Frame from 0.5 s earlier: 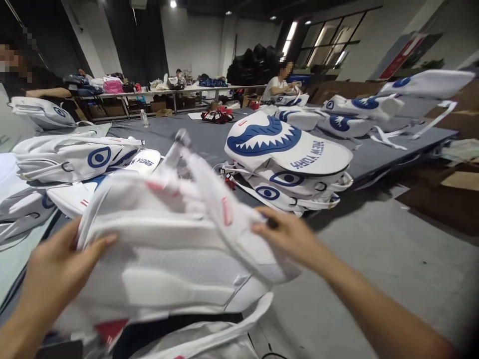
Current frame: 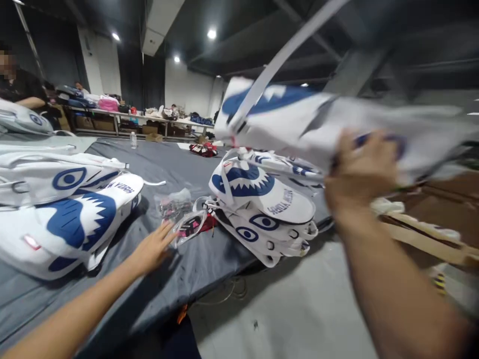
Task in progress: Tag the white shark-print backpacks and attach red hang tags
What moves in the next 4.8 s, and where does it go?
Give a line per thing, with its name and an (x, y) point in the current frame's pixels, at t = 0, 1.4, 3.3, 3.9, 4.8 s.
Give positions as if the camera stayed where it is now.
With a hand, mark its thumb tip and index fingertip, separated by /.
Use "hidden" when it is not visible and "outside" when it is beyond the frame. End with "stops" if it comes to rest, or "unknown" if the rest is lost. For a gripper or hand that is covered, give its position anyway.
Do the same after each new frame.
white shark-print backpack: (67, 227) (67, 227) hidden outside outside
green pen-shaped tool: hidden hidden (141, 291) (117, 336) (181, 338)
left hand: (166, 243)/(175, 230) (143, 268)/(146, 252) unknown

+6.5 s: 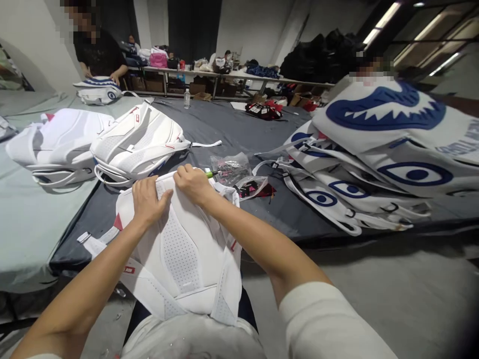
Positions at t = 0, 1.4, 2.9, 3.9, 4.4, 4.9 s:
green pen-shaped tool: (209, 174) (269, 240) (235, 220) stops
left hand: (172, 191)/(160, 179) (229, 199)/(230, 190) (203, 223)/(201, 223) unknown
right hand: (180, 179)/(180, 183) (259, 232)/(259, 224) (220, 216)/(220, 223) (215, 216)/(215, 223) stops

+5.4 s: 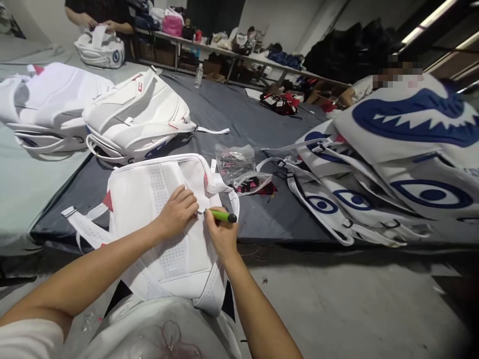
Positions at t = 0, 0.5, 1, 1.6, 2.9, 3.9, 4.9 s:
white shark-print backpack: (165, 227) (169, 231) (175, 223) (174, 222) (177, 217) (170, 217) (181, 225)
green pen-shaped tool: (221, 214) (249, 191) (256, 193) (253, 193) (249, 207) (246, 210) (256, 209)
left hand: (195, 210)/(195, 211) (197, 210)/(197, 210) (199, 210)/(198, 210) (197, 210)/(198, 209) (223, 189)/(228, 187) (221, 192)/(216, 201) (199, 175)/(199, 172)
right hand: (209, 210)/(208, 214) (240, 186)/(243, 181) (247, 192)/(245, 180) (239, 188)/(243, 181) (233, 199)/(242, 189) (233, 198)/(238, 196) (240, 197)/(243, 196)

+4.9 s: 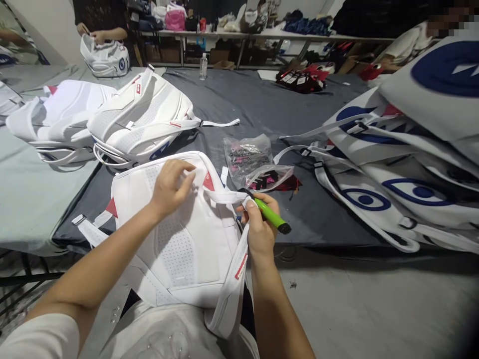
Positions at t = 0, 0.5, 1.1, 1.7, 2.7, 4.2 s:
white shark-print backpack: (180, 234) (179, 239) (178, 241) (179, 243) (169, 276) (181, 246)
green pen-shaped tool: (269, 213) (278, 223) (281, 230) (255, 239) (185, 268) (197, 198)
left hand: (197, 178)/(197, 175) (195, 188)/(193, 185) (193, 187)/(193, 185) (191, 197)/(192, 184) (158, 212)/(167, 185) (174, 199)/(182, 163)
right hand: (248, 200)/(253, 197) (253, 209)/(257, 203) (252, 215)/(253, 208) (240, 224)/(252, 210) (176, 252)/(164, 249) (193, 203)/(194, 181)

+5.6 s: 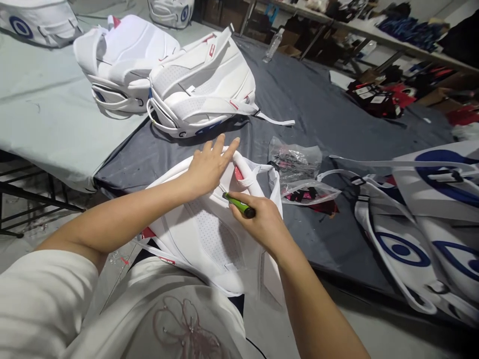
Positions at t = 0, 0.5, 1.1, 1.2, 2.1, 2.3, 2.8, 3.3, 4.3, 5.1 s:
white shark-print backpack: (210, 227) (207, 225) (207, 226) (207, 227) (209, 227) (209, 230) (217, 245) (220, 246) (221, 236) (230, 229)
green pen-shaped tool: (239, 204) (230, 202) (234, 203) (234, 205) (232, 205) (233, 211) (220, 230) (226, 223) (217, 210) (256, 161)
left hand: (215, 174)/(235, 140) (215, 172)/(236, 140) (216, 173)/(235, 142) (216, 174)/(235, 142) (213, 175)/(235, 142) (205, 191)/(236, 143) (200, 182)/(237, 141) (199, 180)/(235, 145) (203, 171)/(225, 136) (210, 167)/(221, 135)
right hand: (230, 204)/(223, 194) (223, 201)/(219, 191) (225, 201)/(222, 192) (226, 202)/(223, 193) (224, 202)/(220, 195) (223, 207)/(220, 201) (212, 228)/(208, 215) (219, 222)/(215, 210) (209, 208)/(207, 195) (240, 175)/(247, 153)

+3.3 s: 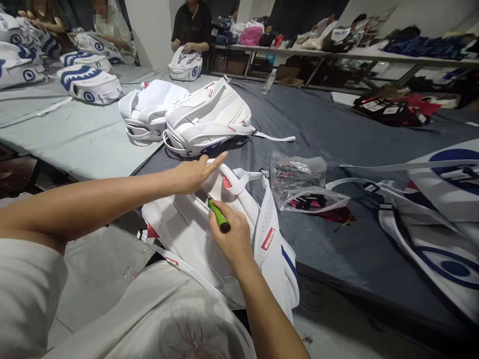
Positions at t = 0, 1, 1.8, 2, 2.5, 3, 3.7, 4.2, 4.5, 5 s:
white shark-print backpack: (217, 239) (219, 233) (230, 229) (229, 226) (229, 220) (230, 225) (232, 221) (231, 221) (230, 221) (225, 222)
green pen-shaped tool: (219, 214) (212, 206) (243, 166) (223, 158) (222, 152) (222, 153) (222, 154) (223, 155) (222, 155) (238, 185)
left hand: (199, 183)/(225, 154) (204, 178)/(220, 150) (210, 176)/(219, 151) (210, 175)/(219, 152) (205, 189)/(204, 182) (196, 178)/(203, 176) (197, 177)/(202, 172) (196, 178)/(202, 172) (196, 178)/(200, 178) (196, 177)/(201, 178)
right hand: (212, 213)/(210, 204) (206, 204)/(205, 194) (231, 178)/(234, 160) (211, 176)/(219, 156) (209, 171)/(216, 155) (211, 171)/(217, 155) (215, 170)/(217, 155) (217, 168)/(217, 155) (215, 169)/(217, 156) (233, 184)/(232, 170)

